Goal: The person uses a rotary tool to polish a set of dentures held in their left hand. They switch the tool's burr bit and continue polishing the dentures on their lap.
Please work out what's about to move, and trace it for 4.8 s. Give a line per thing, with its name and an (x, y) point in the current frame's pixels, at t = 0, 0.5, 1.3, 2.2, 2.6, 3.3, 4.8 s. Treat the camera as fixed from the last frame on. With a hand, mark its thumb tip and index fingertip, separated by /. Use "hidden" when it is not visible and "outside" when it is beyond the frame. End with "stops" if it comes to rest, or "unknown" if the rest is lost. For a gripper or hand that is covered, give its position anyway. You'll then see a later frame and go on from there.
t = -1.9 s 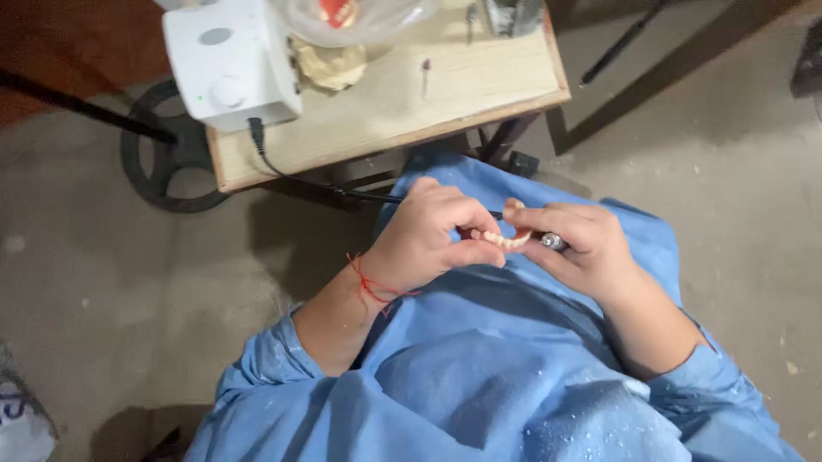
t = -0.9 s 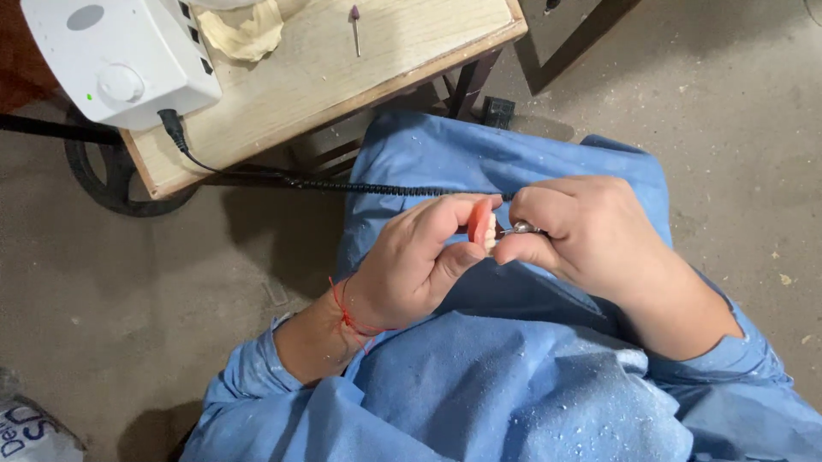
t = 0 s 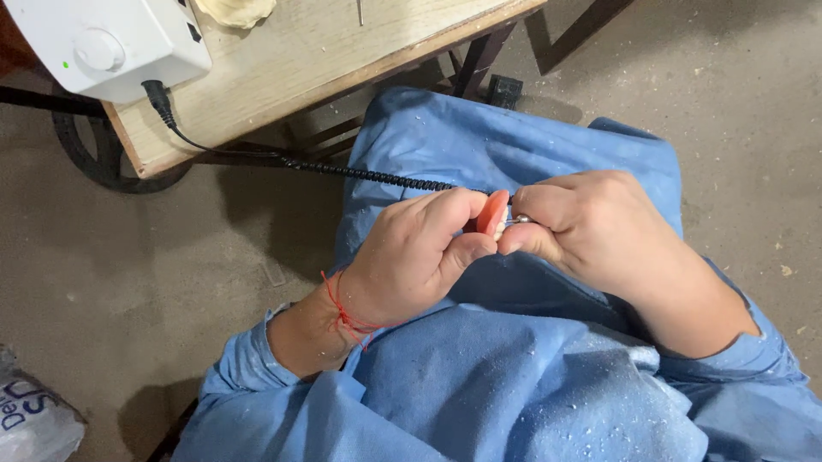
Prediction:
right hand: (500, 244)/(520, 223) (497, 237)/(518, 225) (493, 237)/(519, 226) (495, 240)/(522, 226) (495, 238)/(526, 227) (495, 240)/(532, 226) (496, 248)/(536, 229)

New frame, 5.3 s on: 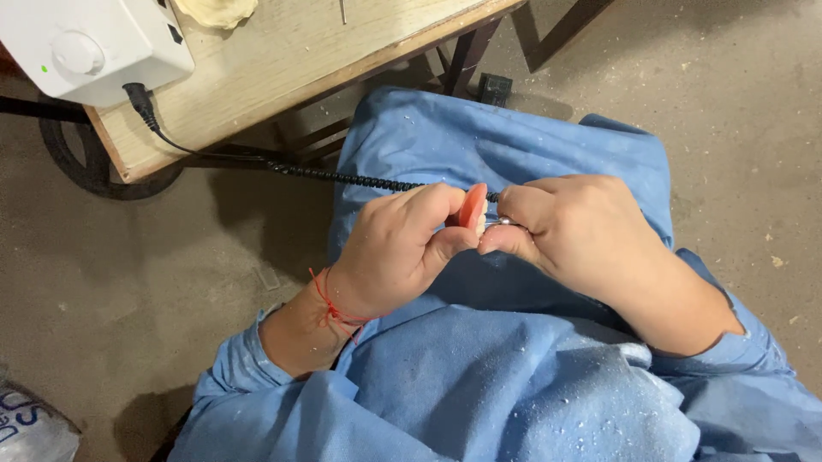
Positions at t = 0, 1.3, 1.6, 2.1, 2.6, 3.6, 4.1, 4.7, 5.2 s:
left hand: (481, 237)/(459, 227) (487, 238)/(474, 227) (483, 235)/(465, 228) (480, 235)/(459, 231) (476, 234)/(465, 229) (478, 262)/(479, 241) (477, 254)/(480, 240) (478, 248)/(471, 232) (480, 245)/(466, 235)
right hand: (480, 239)/(521, 224) (485, 239)/(521, 221) (484, 232)/(522, 221) (483, 234)/(521, 225) (484, 236)/(537, 231) (492, 260)/(521, 237) (493, 254)/(532, 234) (490, 244)/(545, 233) (487, 242)/(545, 231)

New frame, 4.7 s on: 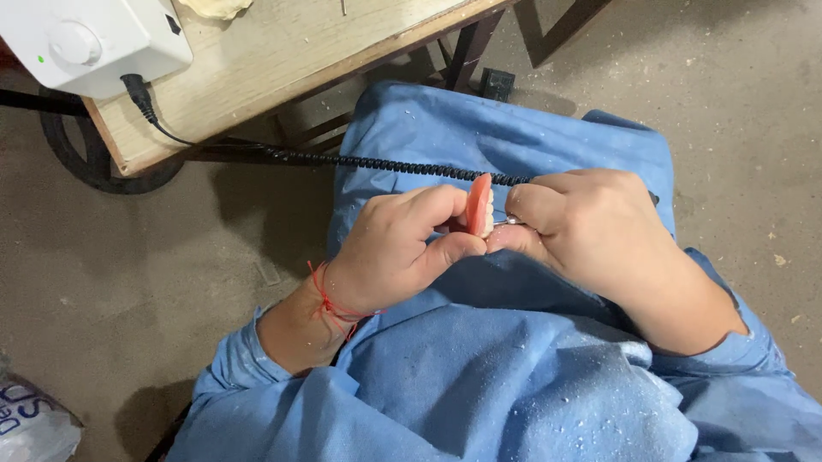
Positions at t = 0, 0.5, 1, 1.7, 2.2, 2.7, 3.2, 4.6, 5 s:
left hand: (478, 242)/(472, 226) (480, 239)/(467, 230) (483, 241)/(474, 235) (480, 242)/(455, 231) (479, 241)/(460, 232) (477, 239)/(461, 230) (481, 241)/(463, 229) (485, 229)/(458, 229) (485, 223)/(451, 227)

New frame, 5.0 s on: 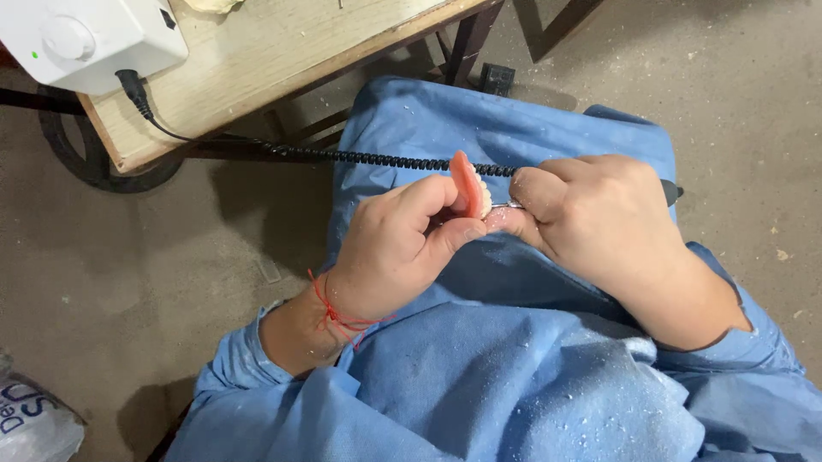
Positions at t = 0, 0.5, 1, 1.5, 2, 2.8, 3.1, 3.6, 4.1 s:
pink denture with white teeth: (471, 187) (474, 190) (474, 190) (478, 190) (480, 186) (487, 201) (484, 200) (479, 189) (476, 192)
corded rotary tool handpiece: (515, 204) (517, 212) (522, 209) (521, 212) (524, 209) (527, 218) (526, 216) (524, 208) (522, 207)
left hand: (484, 218)/(451, 223) (485, 224)/(457, 221) (482, 229)/(458, 220) (487, 226)/(457, 220) (486, 225)/(460, 218) (482, 239)/(476, 235) (479, 243)/(472, 236) (486, 227)/(460, 221) (477, 234)/(467, 222)
right hand: (489, 218)/(550, 210) (489, 226)/(545, 212) (489, 222)/(561, 216) (495, 230)/(562, 215) (495, 227)/(560, 211) (501, 246)/(542, 219) (498, 240)/(548, 218) (495, 225)/(566, 216) (491, 227)/(546, 212)

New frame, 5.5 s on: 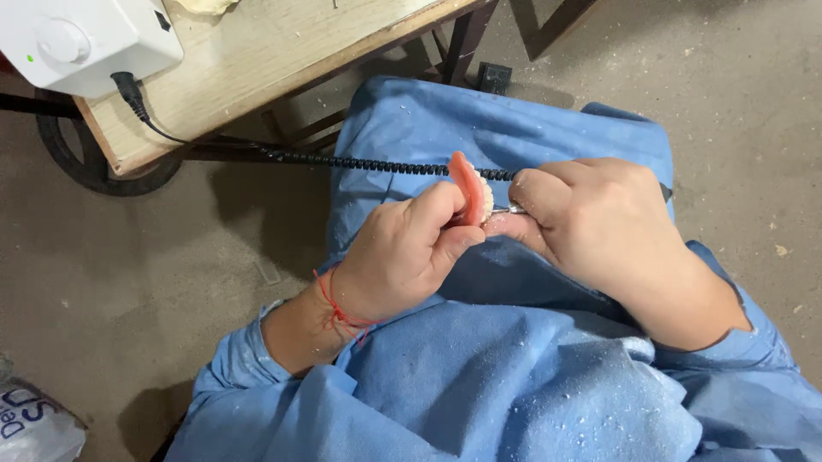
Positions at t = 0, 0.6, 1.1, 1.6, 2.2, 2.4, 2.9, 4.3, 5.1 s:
pink denture with white teeth: (471, 190) (471, 190) (473, 196) (475, 195) (474, 205) (471, 197) (450, 220) (454, 214) (455, 213)
corded rotary tool handpiece: (516, 209) (517, 208) (516, 213) (520, 211) (561, 215) (541, 220) (502, 220) (492, 227) (495, 222)
left hand: (473, 237)/(457, 222) (472, 236)/(458, 220) (470, 242)/(465, 225) (468, 245)/(465, 226) (469, 224)/(477, 192) (461, 194)/(478, 181) (450, 198)/(456, 203) (454, 201)/(454, 199) (453, 184)/(458, 192)
right hand: (488, 226)/(553, 216) (485, 224)/(551, 216) (487, 232)/(548, 218) (492, 233)/(548, 215) (492, 241)/(505, 202) (473, 250)/(500, 215) (468, 247)/(534, 216) (469, 246)/(506, 233) (465, 243)/(522, 223)

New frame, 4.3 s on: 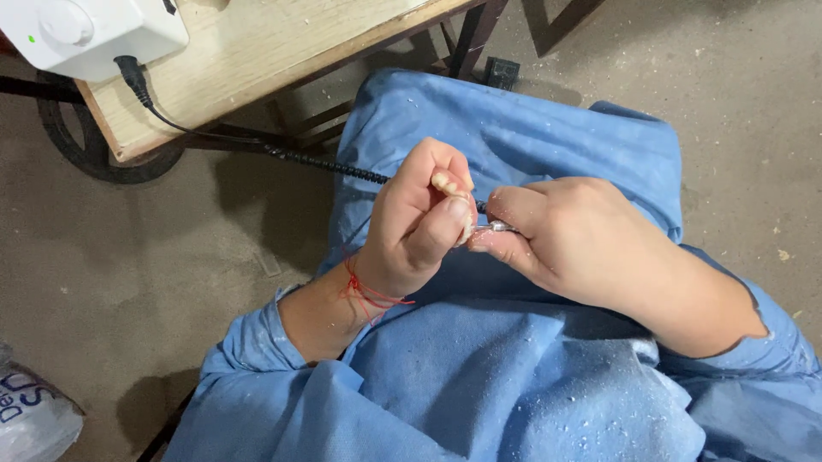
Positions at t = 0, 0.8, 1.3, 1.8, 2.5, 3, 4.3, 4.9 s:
pink denture with white teeth: (464, 212) (465, 211) (464, 210) (463, 207) (475, 195) (507, 250) (493, 211) (493, 214)
corded rotary tool handpiece: (500, 226) (503, 221) (500, 217) (499, 223) (564, 201) (590, 237) (537, 207) (536, 214)
left hand: (464, 199)/(463, 196) (464, 182)/(467, 190) (462, 180)/(462, 193) (455, 179)/(458, 176) (471, 200)/(468, 181) (489, 301)/(522, 178) (497, 235)/(497, 189) (502, 250)/(493, 183)
right hand: (476, 245)/(514, 232) (472, 242)/(530, 222) (471, 233)/(526, 220) (474, 243)/(500, 231) (491, 230)/(497, 194) (525, 250)/(512, 218) (508, 227)/(567, 210) (506, 235)/(565, 216)

